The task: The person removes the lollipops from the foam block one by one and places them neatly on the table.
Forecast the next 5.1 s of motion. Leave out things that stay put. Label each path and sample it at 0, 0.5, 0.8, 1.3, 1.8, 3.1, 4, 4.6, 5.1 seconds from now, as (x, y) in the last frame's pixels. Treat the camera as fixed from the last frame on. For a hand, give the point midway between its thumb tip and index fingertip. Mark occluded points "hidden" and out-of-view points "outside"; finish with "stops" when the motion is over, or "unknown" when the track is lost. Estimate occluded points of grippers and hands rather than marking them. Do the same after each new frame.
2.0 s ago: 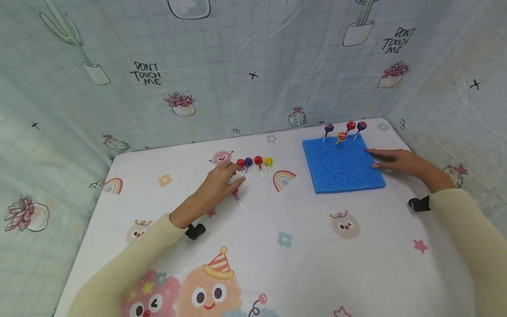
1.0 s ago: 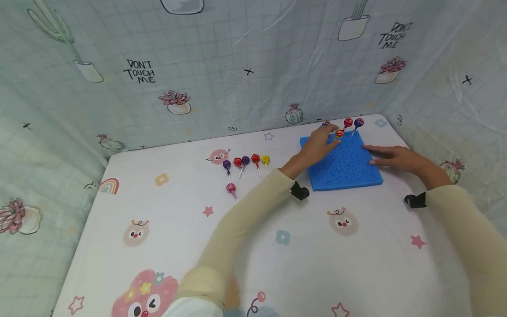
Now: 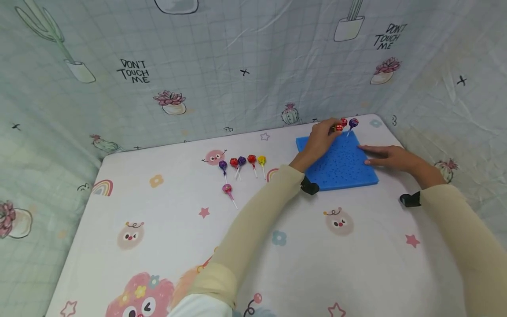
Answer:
yellow and orange lollipop: (338, 129) (337, 127) (324, 127) (293, 153) (246, 157) (238, 157) (238, 165) (233, 176) (233, 177)
left hand: (342, 126) (341, 125) (326, 127) (294, 154) (247, 157) (239, 157) (239, 166) (235, 178) (234, 178)

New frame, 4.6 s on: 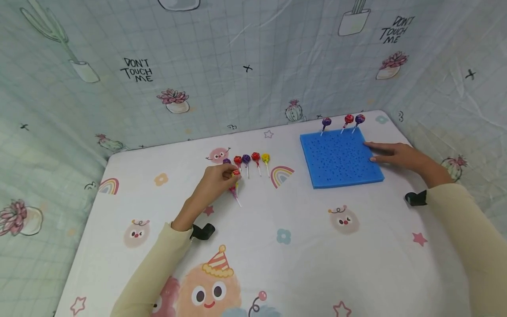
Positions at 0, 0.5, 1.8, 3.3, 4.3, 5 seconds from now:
yellow and orange lollipop: (236, 174) (236, 175) (238, 183) (244, 185) stops
left hand: (238, 176) (237, 176) (239, 184) (239, 179) (312, 130) (330, 120)

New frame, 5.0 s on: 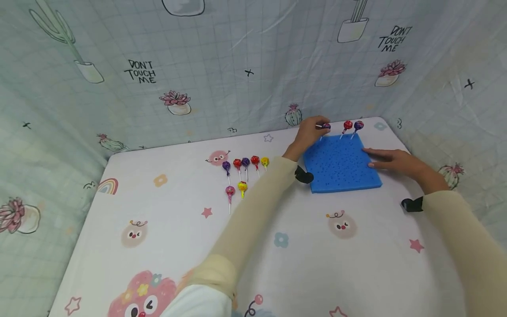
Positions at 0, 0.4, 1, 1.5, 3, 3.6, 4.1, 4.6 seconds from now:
purple lollipop: (326, 127) (326, 126) (327, 120) (326, 121) (298, 123) (278, 140) (273, 146) (259, 150)
left hand: (329, 125) (328, 125) (330, 120) (329, 120) (301, 123) (282, 140) (274, 147) (260, 151)

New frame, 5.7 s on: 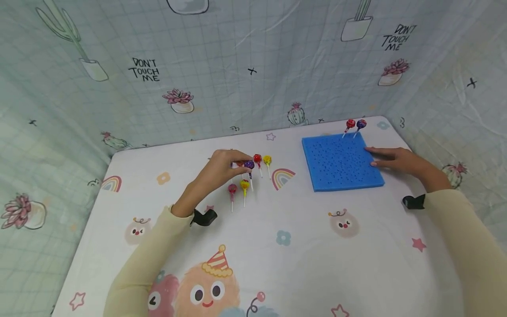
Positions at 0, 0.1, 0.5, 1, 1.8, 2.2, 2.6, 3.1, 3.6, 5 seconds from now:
purple lollipop: (249, 165) (249, 168) (248, 170) (251, 173) (249, 177) (251, 178) (253, 181) stops
left hand: (251, 167) (250, 169) (249, 171) (253, 174) (249, 177) (251, 178) (253, 182) (249, 183) (249, 182) (256, 175)

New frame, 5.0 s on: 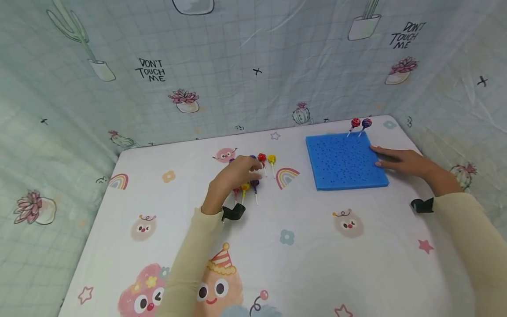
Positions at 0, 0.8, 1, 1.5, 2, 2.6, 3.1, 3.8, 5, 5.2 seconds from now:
left hand: (261, 175) (295, 158) (304, 155) (328, 146) (343, 135) (353, 123) (356, 119) (357, 121) (353, 115) (352, 115)

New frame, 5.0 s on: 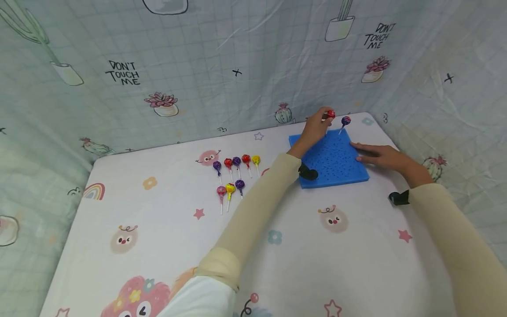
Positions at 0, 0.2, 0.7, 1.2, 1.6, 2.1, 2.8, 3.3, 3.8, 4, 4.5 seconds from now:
red lollipop: (330, 114) (330, 115) (328, 115) (321, 112) (313, 111) (304, 109) (289, 110) (275, 120) (258, 149) (254, 158) (249, 167)
left hand: (333, 114) (332, 114) (329, 114) (323, 111) (314, 109) (306, 108) (290, 108) (276, 121) (260, 150) (255, 158) (250, 169)

